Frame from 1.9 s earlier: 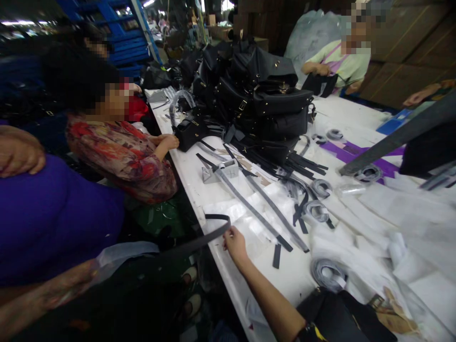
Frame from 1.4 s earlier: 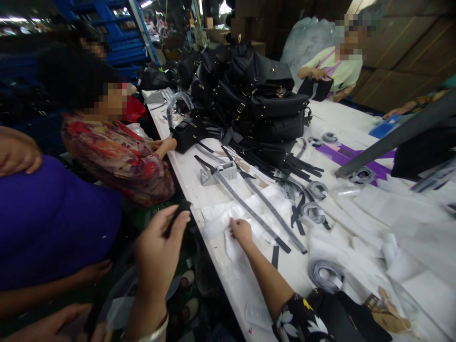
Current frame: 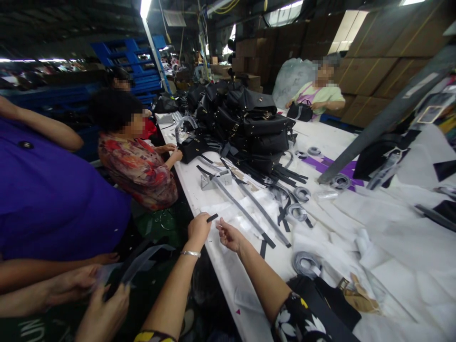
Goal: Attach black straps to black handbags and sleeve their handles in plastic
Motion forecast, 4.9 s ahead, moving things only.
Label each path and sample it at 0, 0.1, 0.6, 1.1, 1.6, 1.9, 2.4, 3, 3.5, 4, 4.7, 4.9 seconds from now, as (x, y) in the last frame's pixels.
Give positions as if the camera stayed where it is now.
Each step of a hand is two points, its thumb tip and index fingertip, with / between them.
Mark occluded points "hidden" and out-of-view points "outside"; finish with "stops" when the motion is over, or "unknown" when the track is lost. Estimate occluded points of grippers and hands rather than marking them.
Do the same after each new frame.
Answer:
black strap: (209, 219) (209, 220) (213, 232) (223, 299) outside outside outside outside outside outside outside outside
clear plastic sleeve: (219, 226) (219, 226) (231, 224) (246, 301) (250, 314) outside (267, 320) outside (262, 318) (269, 329) (267, 326) (271, 329)
left hand: (212, 220)/(213, 222) (213, 220)/(214, 221) (211, 227)/(216, 228) (225, 304)/(224, 288) outside/(243, 329) (256, 326)/(254, 317) (270, 318)/(268, 308) outside/(290, 341) (266, 315)/(262, 310) (279, 341)/(273, 325) (272, 328)/(267, 316) outside/(283, 338)
right hand: (220, 219)/(221, 225) (219, 220)/(221, 225) (234, 219)/(237, 221) (246, 290)/(245, 290) (257, 325)/(249, 304) outside outside outside outside outside outside outside

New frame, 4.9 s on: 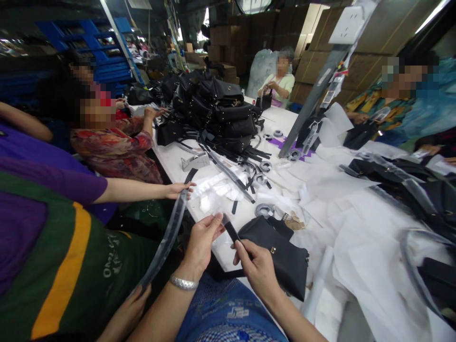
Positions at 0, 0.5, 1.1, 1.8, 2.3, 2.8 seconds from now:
black strap: (239, 247) (235, 221) (238, 211) (252, 200) (252, 213) (256, 210)
clear plastic sleeve: (217, 211) (226, 170) (257, 174) (280, 148) (248, 208) (256, 217)
left hand: (225, 215)/(226, 219) (235, 192)/(235, 197) (242, 208)/(247, 211) (242, 230)/(248, 235) (232, 180)/(250, 191) (264, 158)/(267, 159)
right hand: (237, 242)/(233, 254) (236, 225)/(240, 205) (255, 151)/(249, 157) (274, 137)/(263, 144) (242, 224)/(238, 237) (254, 255)/(247, 265)

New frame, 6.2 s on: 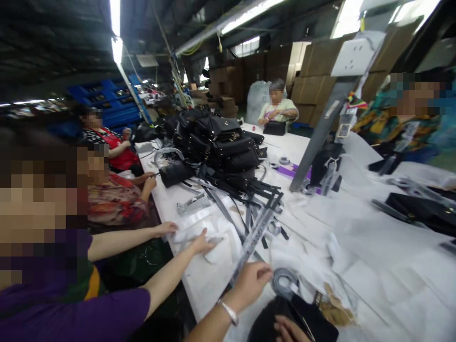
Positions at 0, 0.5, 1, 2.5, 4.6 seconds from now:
black strap: (251, 243) (242, 254) stops
left hand: (268, 269)/(274, 270) (226, 327)/(229, 322) (221, 281)/(217, 274) (223, 219)/(221, 215) (234, 281)/(232, 273)

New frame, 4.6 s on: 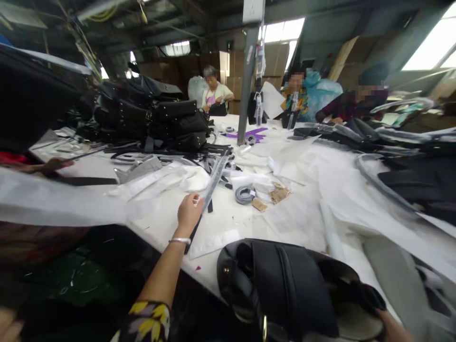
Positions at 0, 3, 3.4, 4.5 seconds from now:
black strap: (207, 198) (196, 237) (222, 208) (319, 227)
clear plastic sleeve: (212, 185) (196, 237) (219, 210) hidden

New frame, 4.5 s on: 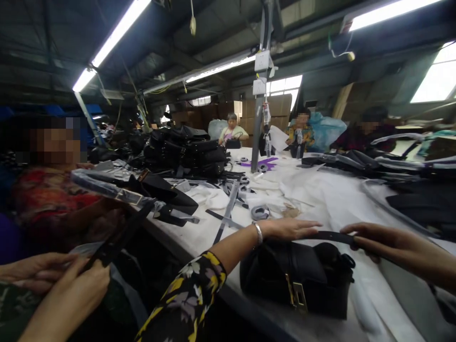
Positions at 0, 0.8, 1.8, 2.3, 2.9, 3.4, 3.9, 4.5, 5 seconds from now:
black strap: (324, 236) (309, 223) (337, 237) (348, 259) (354, 271) (353, 274) (352, 277) (351, 274) (349, 279)
black handbag with gold clasp: (298, 276) (298, 276) (298, 276) (298, 276) (291, 277) (290, 278) (290, 280) (291, 283) (294, 287)

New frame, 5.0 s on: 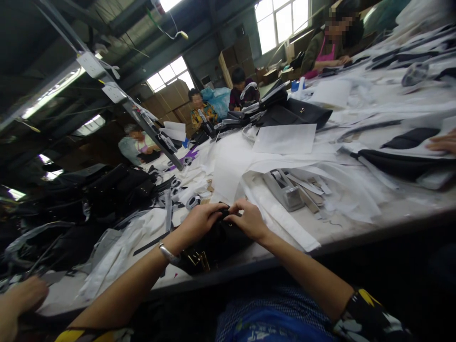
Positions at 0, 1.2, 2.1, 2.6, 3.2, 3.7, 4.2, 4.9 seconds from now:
black strap: (224, 212) (223, 219) (223, 212) (225, 211) (225, 212) (225, 215) (222, 215) (176, 225)
left hand: (223, 214)/(229, 209) (224, 224)/(223, 217) (225, 219)/(219, 210) (230, 219)/(222, 224) (228, 222)/(229, 220) (229, 227)/(231, 219) (226, 226)/(227, 219) (155, 226)/(164, 225)
right hand: (226, 216)/(231, 214) (258, 213)/(254, 207) (232, 216)/(235, 218) (231, 219)/(234, 220) (231, 222)/(233, 220) (230, 226)/(231, 220) (229, 227)/(228, 223) (183, 222)/(194, 219)

